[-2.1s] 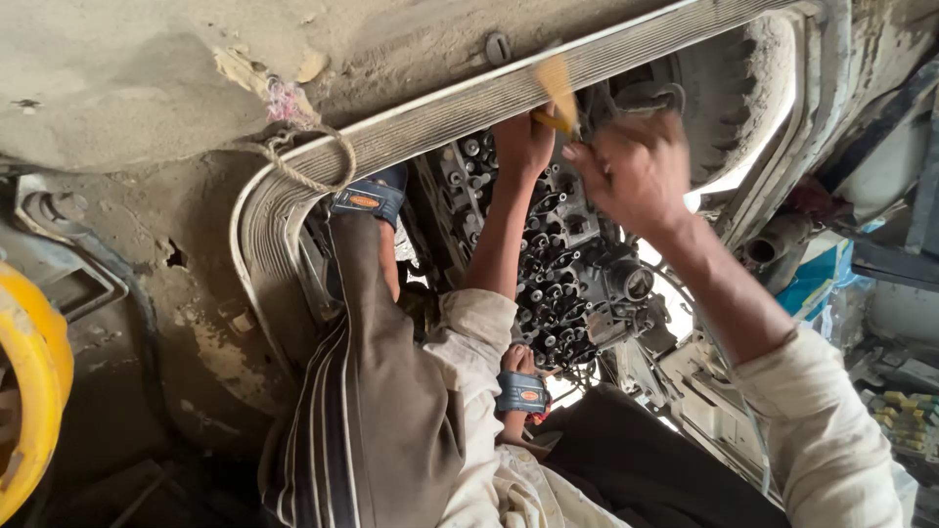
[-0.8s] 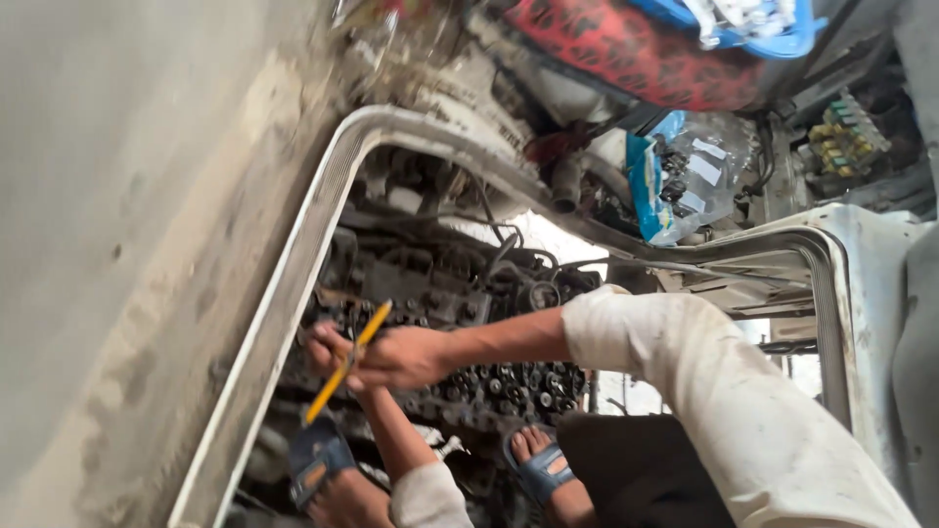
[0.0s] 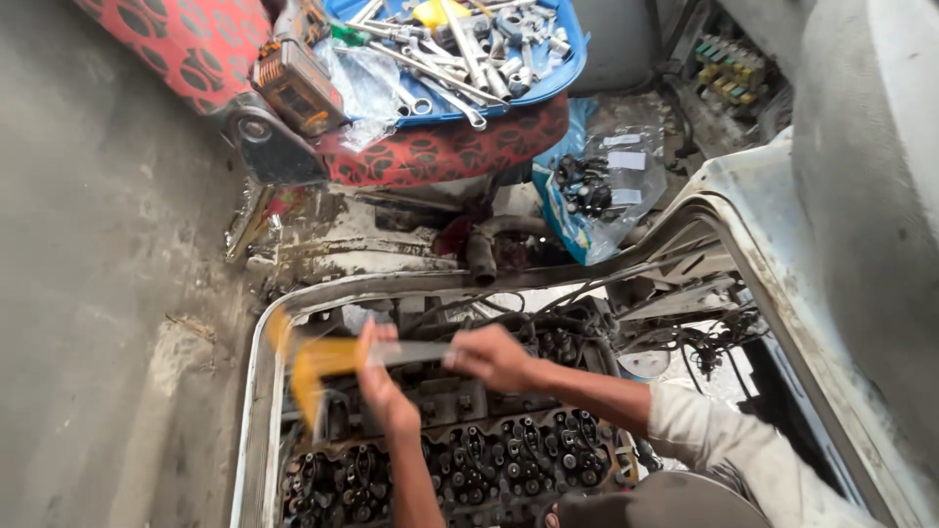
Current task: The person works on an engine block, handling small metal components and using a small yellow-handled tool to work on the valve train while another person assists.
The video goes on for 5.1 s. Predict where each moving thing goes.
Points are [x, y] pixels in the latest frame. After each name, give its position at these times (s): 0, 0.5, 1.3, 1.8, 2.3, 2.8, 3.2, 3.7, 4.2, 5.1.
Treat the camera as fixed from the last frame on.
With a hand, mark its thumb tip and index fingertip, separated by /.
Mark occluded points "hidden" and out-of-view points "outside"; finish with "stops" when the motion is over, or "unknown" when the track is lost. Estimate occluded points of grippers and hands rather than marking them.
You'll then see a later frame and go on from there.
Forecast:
yellow T-handle socket wrench: [349, 355] [519, 12] outside outside stops
L-shaped chrome socket wrench: [461, 41] [461, 41] [461, 41] [461, 41] [461, 41] [461, 41] [461, 41] [423, 6] outside outside
left hand: [378, 370]/[370, 321] [392, 233]/[338, 224] [380, 219]/[349, 216] [379, 216]/[348, 214] [377, 219]/[346, 215] [372, 221]/[342, 216] stops
right hand: [452, 361]/[455, 365] [564, 131]/[556, 151] outside/[515, 13] [507, 16]/[517, 19] outside outside [462, 61]/[469, 52] [432, 97]/[432, 52] [446, 74]/[455, 32] [497, 32]/[494, 21]

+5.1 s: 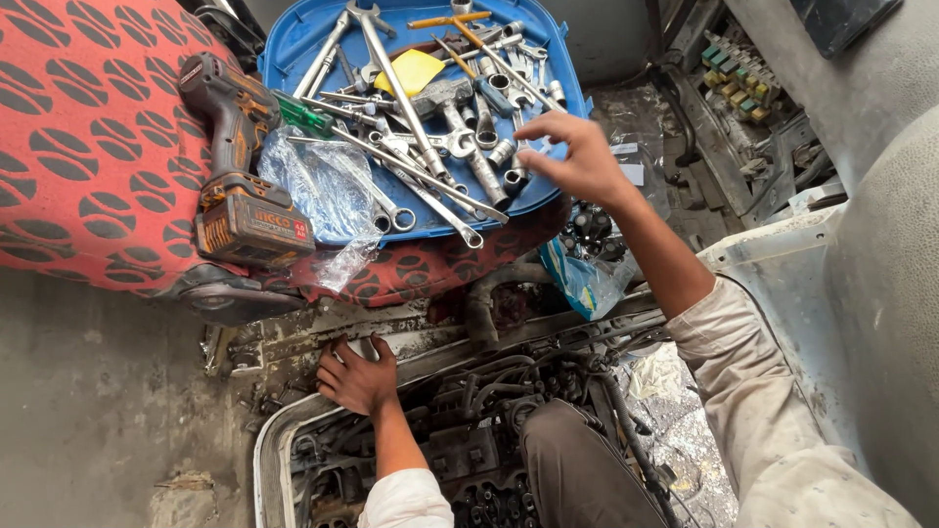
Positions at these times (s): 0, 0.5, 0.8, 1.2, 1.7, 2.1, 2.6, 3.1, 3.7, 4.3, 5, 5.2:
L-shaped chrome socket wrench: [401, 95] [401, 95] [401, 95] [395, 72] [391, 73] [374, 86] [372, 103] stops
green-handled screwdriver: [345, 135] [345, 135] [345, 135] [363, 122] [358, 113] [343, 128] [327, 126] stops
blue-handled screwdriver with yellow shaft: [477, 79] [477, 79] [477, 79] [477, 79] [477, 79] [477, 79] [477, 79] [477, 79] [477, 79] [477, 79] [501, 75] [503, 68]
right hand: [520, 155]/[516, 134] [513, 151]/[514, 139] [428, 194]/[421, 145] [435, 139]/[430, 108] [443, 121]/[443, 94] [405, 164]/[416, 147] [366, 223]/[369, 164] [378, 207]/[383, 159] [491, 98]/[491, 86] [487, 121]/[484, 103] [511, 109]/[509, 101] [521, 91]/[528, 61]

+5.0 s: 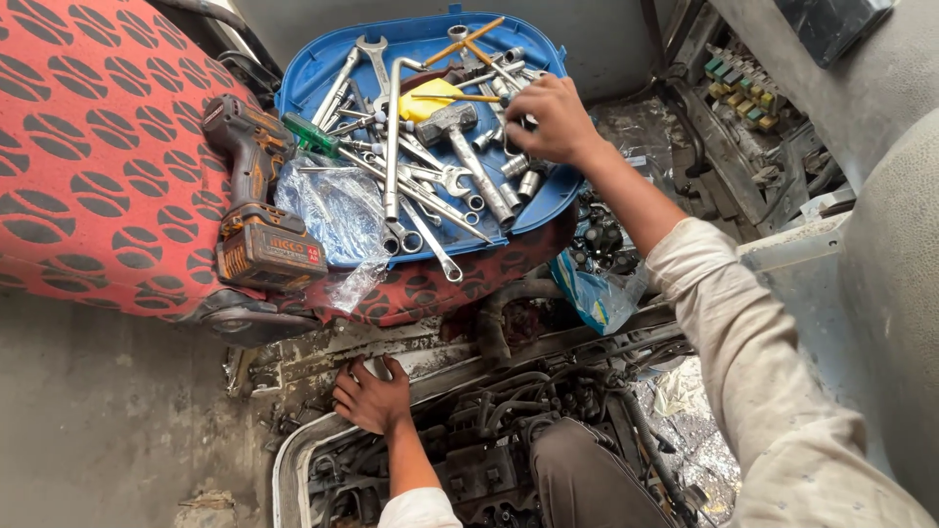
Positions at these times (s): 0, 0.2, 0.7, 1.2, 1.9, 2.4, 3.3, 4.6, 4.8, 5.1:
blue-handled screwdriver with yellow shaft: [499, 100] [501, 93] [542, 31] [536, 54] [542, 48] [526, 62] [494, 108] hidden hidden hidden
left hand: [383, 358]/[359, 361] [382, 356]/[357, 361] [378, 353]/[354, 359] [377, 353]/[354, 358] [378, 355]/[353, 360] [378, 355]/[355, 361] [413, 376]/[379, 358] [418, 386]/[387, 376] [419, 371]/[389, 365] [420, 358]/[393, 359]
right hand: [512, 130]/[510, 123] [520, 113]/[525, 84] [539, 65]/[546, 69] [543, 67]/[546, 56] [553, 65]/[552, 50] [540, 75]/[538, 59] [506, 109]/[509, 103] unknown

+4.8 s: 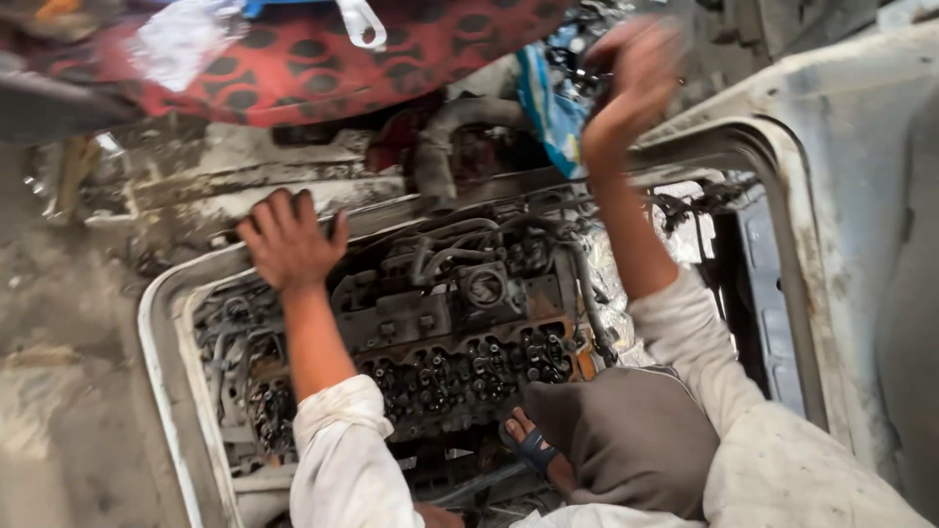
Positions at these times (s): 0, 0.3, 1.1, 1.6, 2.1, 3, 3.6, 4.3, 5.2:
left hand: [341, 212]/[299, 202] [341, 196]/[305, 195] [337, 170]/[266, 144] [319, 170]/[249, 157] [309, 169]/[243, 150] [304, 171]/[243, 153] [302, 174]/[242, 157] [302, 174]/[240, 157] [296, 168]/[236, 150]

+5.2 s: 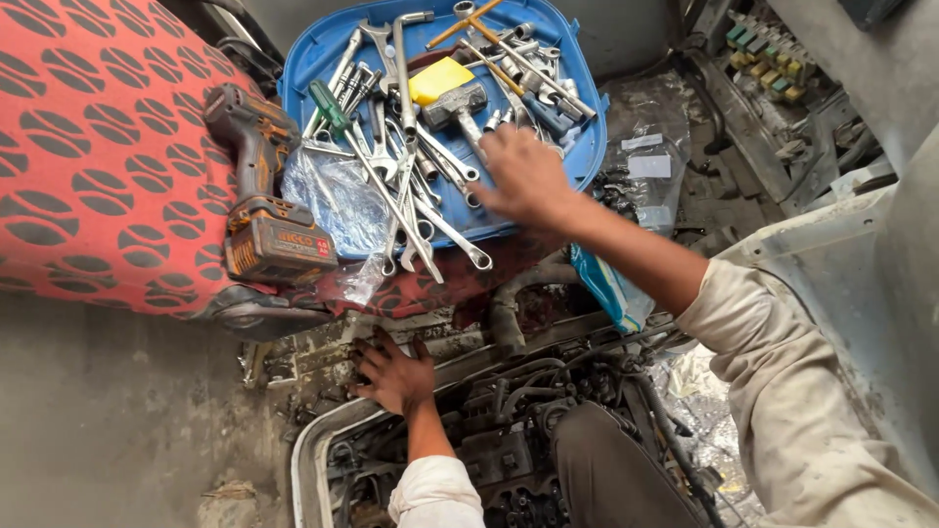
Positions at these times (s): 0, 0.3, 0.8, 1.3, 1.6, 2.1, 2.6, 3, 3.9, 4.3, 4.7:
yellow plastic packet: [440, 79] [438, 84] [463, 31] [491, 111] [472, 130] outside [441, 8] [468, 71] [459, 128] stops
small metal-handled hammer: [468, 125] [468, 125] [468, 125] [468, 125] [490, 141] [525, 15] [449, 39] [432, 35] stops
small chrome socket: hidden hidden hidden hidden hidden [510, 120] [510, 120] [510, 120] [521, 108] [520, 122] [490, 144]
right hand: [467, 189]/[487, 155] [443, 119]/[455, 80] [456, 46]/[465, 29] [487, 121]/[506, 110] [485, 158]/[500, 128] [508, 17]/[514, 14] [462, 27]/[457, 29] [468, 81]/[464, 78] [534, 108]/[526, 101] [543, 98]/[529, 96] [615, 47]/[603, 56]

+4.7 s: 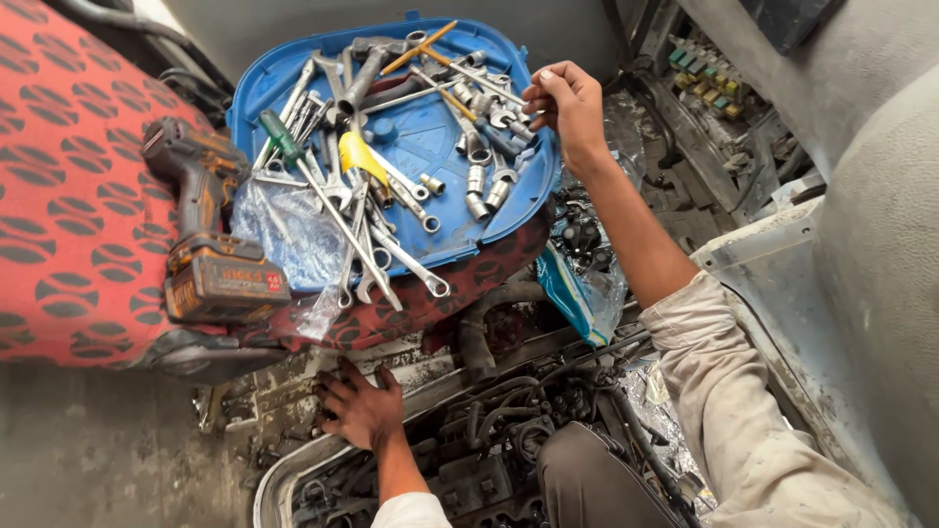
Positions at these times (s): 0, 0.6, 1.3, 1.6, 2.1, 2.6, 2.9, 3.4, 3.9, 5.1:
yellow T-handle socket wrench: [465, 73] [465, 73] [465, 73] [465, 73] [455, 75] [442, 104] [442, 104] [442, 86] [445, 106] [445, 106]
yellow plastic packet: [361, 157] [361, 157] [361, 157] [361, 157] [361, 157] [361, 157] [361, 157] [361, 157] [308, 245] [361, 222]
right hand: [547, 74]/[537, 83] [463, 162]/[483, 142] [454, 209]/[464, 199] [453, 213]/[463, 201] [495, 142]/[495, 101] [443, 196]/[455, 143] [440, 198]/[452, 141] [465, 158]/[458, 134] [372, 234]/[329, 215] [438, 227]/[440, 225]

